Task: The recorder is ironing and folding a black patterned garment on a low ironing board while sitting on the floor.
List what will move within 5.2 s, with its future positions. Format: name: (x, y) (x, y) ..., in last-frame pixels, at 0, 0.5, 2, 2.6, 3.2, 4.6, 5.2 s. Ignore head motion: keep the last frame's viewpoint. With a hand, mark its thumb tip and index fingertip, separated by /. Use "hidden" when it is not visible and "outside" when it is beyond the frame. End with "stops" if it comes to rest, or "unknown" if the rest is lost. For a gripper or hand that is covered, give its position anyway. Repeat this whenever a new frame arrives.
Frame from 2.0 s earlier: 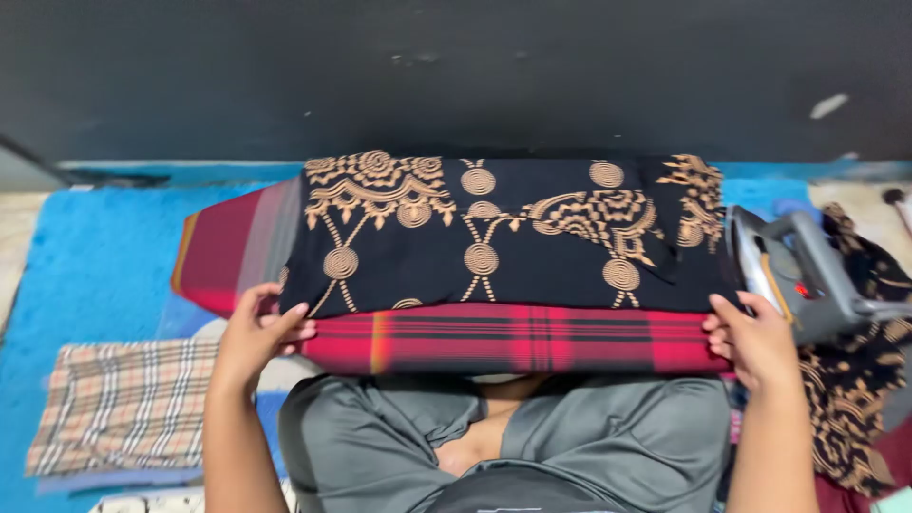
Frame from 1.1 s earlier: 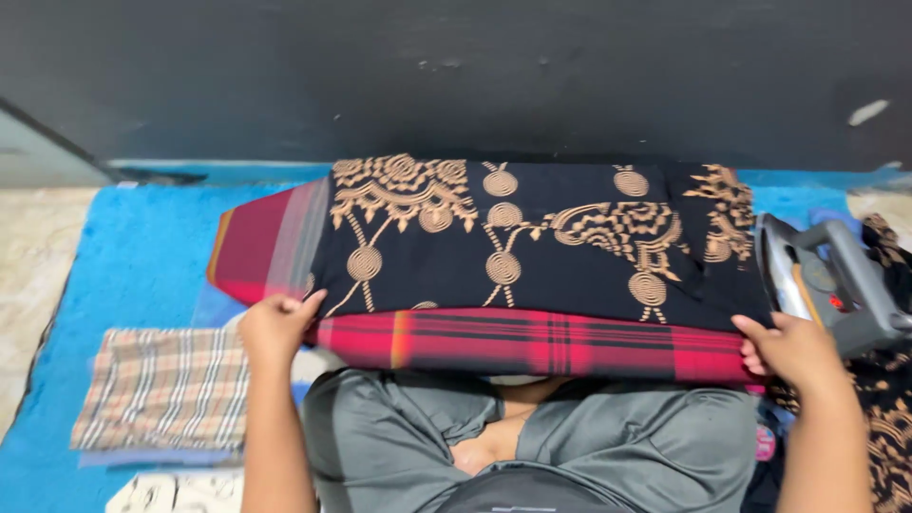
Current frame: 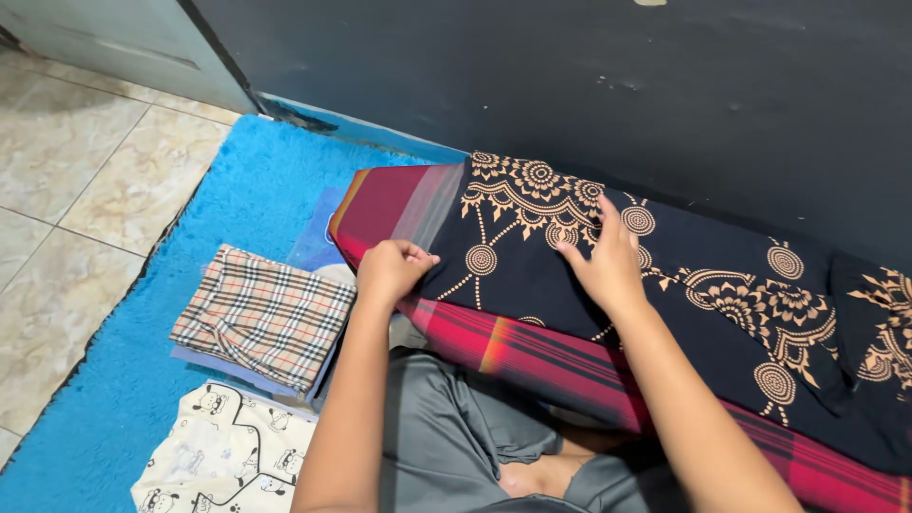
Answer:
left hand: (436, 262)/(421, 263) (415, 270)/(424, 260) (493, 181)/(480, 187) (483, 165)/(467, 151) (700, 288)/(719, 253) (746, 199)/(759, 172) (636, 241)/(637, 221)
right hand: (558, 247)/(599, 195) (581, 214)/(574, 199) (600, 183)/(601, 158) (628, 198)/(660, 159) (848, 382)/(871, 320) (886, 431)/outside outside

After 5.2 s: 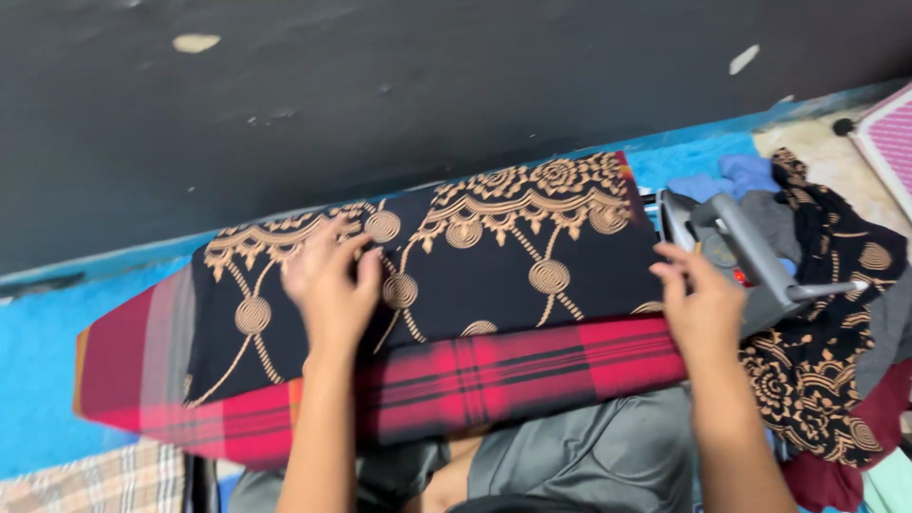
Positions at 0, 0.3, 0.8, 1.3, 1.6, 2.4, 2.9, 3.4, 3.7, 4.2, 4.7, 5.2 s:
black garment with tan ornamental pattern: (428, 276) (430, 267) (434, 274) (419, 288) (419, 288) (340, 130) (416, 313) (425, 307) (435, 301) (431, 294) (420, 294) (413, 308)
left hand: (373, 254)/(363, 236) (212, 371)/(164, 381) (219, 350)/(210, 374) (424, 383)/(405, 333) (379, 382)/(372, 345) outside (238, 437)/(262, 383) (230, 359)/(191, 341) (238, 265)/(195, 248) (196, 235)/(195, 213) (294, 256)/(287, 242) (382, 366)/(398, 349)
right hand: (659, 263)/(663, 246) (646, 265)/(674, 246) (634, 270)/(666, 240) (432, 376)/(420, 329) (475, 383)/(468, 334) (704, 46)/outside (675, 356)/(625, 320) (633, 329)/(666, 271) (612, 213)/(662, 184) (649, 148)/(640, 129) (615, 155)/(616, 122) (637, 397)/(621, 400)

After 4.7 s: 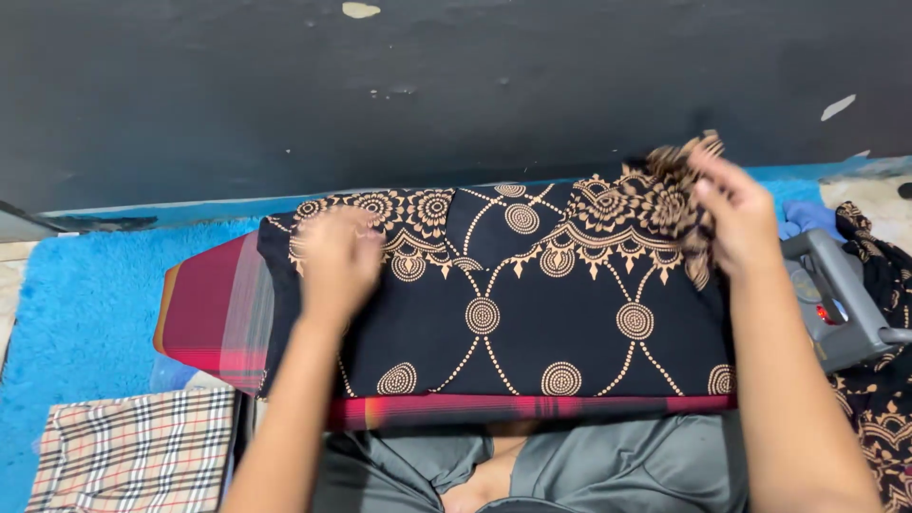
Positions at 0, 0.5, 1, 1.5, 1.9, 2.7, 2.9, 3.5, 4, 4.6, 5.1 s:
black garment with tan ornamental pattern: (499, 292) (494, 304) (494, 311) (484, 310) (492, 302) (492, 292) (489, 293) (489, 298) (488, 297) (486, 306) (493, 301)
left hand: (374, 237)/(369, 221) (443, 359)/(459, 344) (475, 431)/(484, 423) (487, 437)/(521, 423) (348, 252)/(326, 230) (286, 189)/(261, 206) (285, 209)/(257, 219) (271, 219)/(246, 237) (272, 293)/(261, 323) (455, 420)/(475, 392) (480, 341)/(455, 328)
right hand: (704, 182)/(710, 150) (715, 424)/(696, 425) (678, 356)/(679, 334) (691, 300)/(691, 286) (657, 196)/(682, 182) (657, 157)/(661, 151) (646, 187)/(682, 170) (678, 216)/(713, 201) (698, 267)/(715, 270) (647, 460)/(637, 450) (714, 238)/(717, 231)

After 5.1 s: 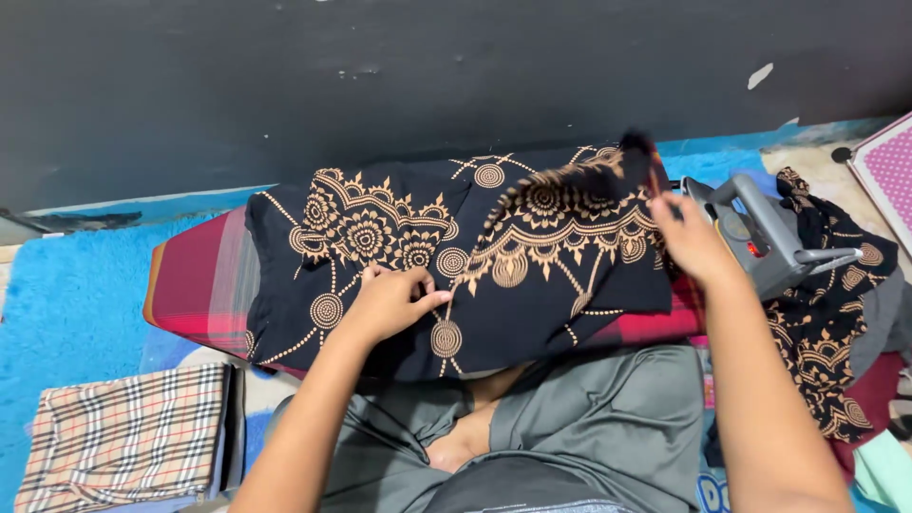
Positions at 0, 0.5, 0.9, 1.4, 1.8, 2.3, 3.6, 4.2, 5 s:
black garment with tan ornamental pattern: (459, 268) (458, 262) (450, 257) (433, 260) (445, 259) (472, 262) (450, 269) (466, 261) (474, 263)
left hand: (448, 304)/(426, 297) (504, 245)/(478, 193) (537, 186)/(534, 129) (531, 138)/(523, 132) (536, 136)/(534, 117) (259, 325)/(232, 321) (327, 228)/(294, 223) (268, 213)/(249, 212) (262, 355)/(244, 340)
right hand: (657, 203)/(662, 199) (654, 265)/(659, 251) (644, 328)/(632, 269) (638, 315)/(641, 271) (664, 316)/(667, 289) (668, 289)/(678, 265) (607, 213)/(610, 183) (502, 172)/(497, 166) (405, 230)/(414, 196)

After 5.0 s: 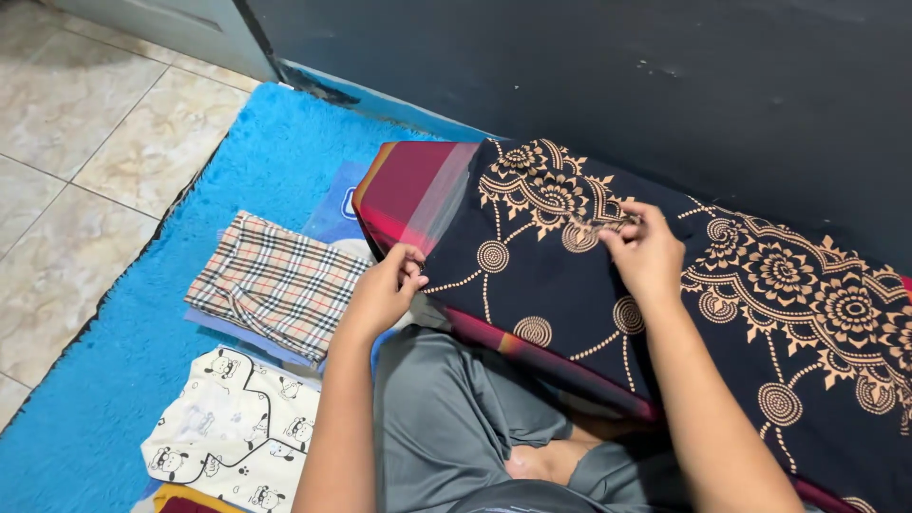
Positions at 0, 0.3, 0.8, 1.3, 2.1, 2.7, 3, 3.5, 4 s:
black garment with tan ornamental pattern: (663, 306) (666, 302) (658, 299) (651, 278) (654, 283) (623, 301) (621, 304) (660, 282) (671, 296)
left hand: (425, 281)/(417, 261) (434, 282)/(422, 258) (447, 293)/(424, 261) (446, 284)/(429, 263) (430, 273)/(417, 252) (718, 286)/(722, 243) (727, 260)/(752, 234) (734, 253)/(767, 203) (463, 256)/(441, 233)
right hand: (599, 237)/(624, 210) (616, 224)/(634, 206) (545, 158)/(557, 135) (537, 140)/(533, 121) (620, 206)/(617, 186) (868, 329)/outside (894, 319)/outside outside (874, 438)/outside

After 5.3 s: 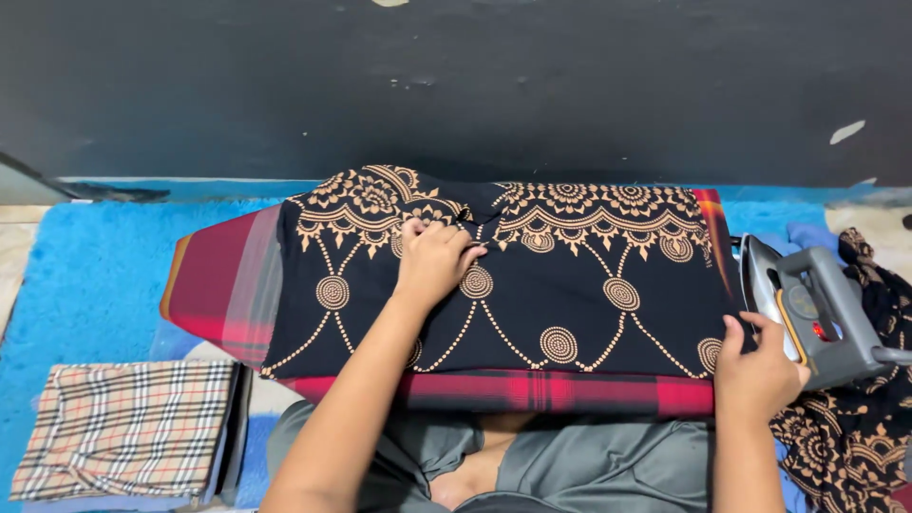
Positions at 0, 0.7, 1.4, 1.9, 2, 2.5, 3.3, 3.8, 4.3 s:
black garment with tan ornamental pattern: (499, 281) (500, 280) (496, 271) (496, 262) (498, 264) (496, 266) (506, 292) (506, 292) (518, 283)
left hand: (484, 252)/(464, 248) (321, 258)/(276, 243) (302, 194)/(290, 202) (301, 194)/(280, 202) (297, 193)/(278, 201) (279, 193)/(281, 198) (264, 336)/(259, 352) (442, 313)/(421, 267) (574, 344)/(567, 287)
right hand: (728, 323)/(745, 332) (479, 336)/(458, 299) (427, 219)/(447, 190) (444, 133)/(444, 120) (448, 141)/(449, 125) (422, 232)/(452, 214) (405, 336)/(393, 296) (533, 301)/(527, 259) (525, 221)/(514, 209)

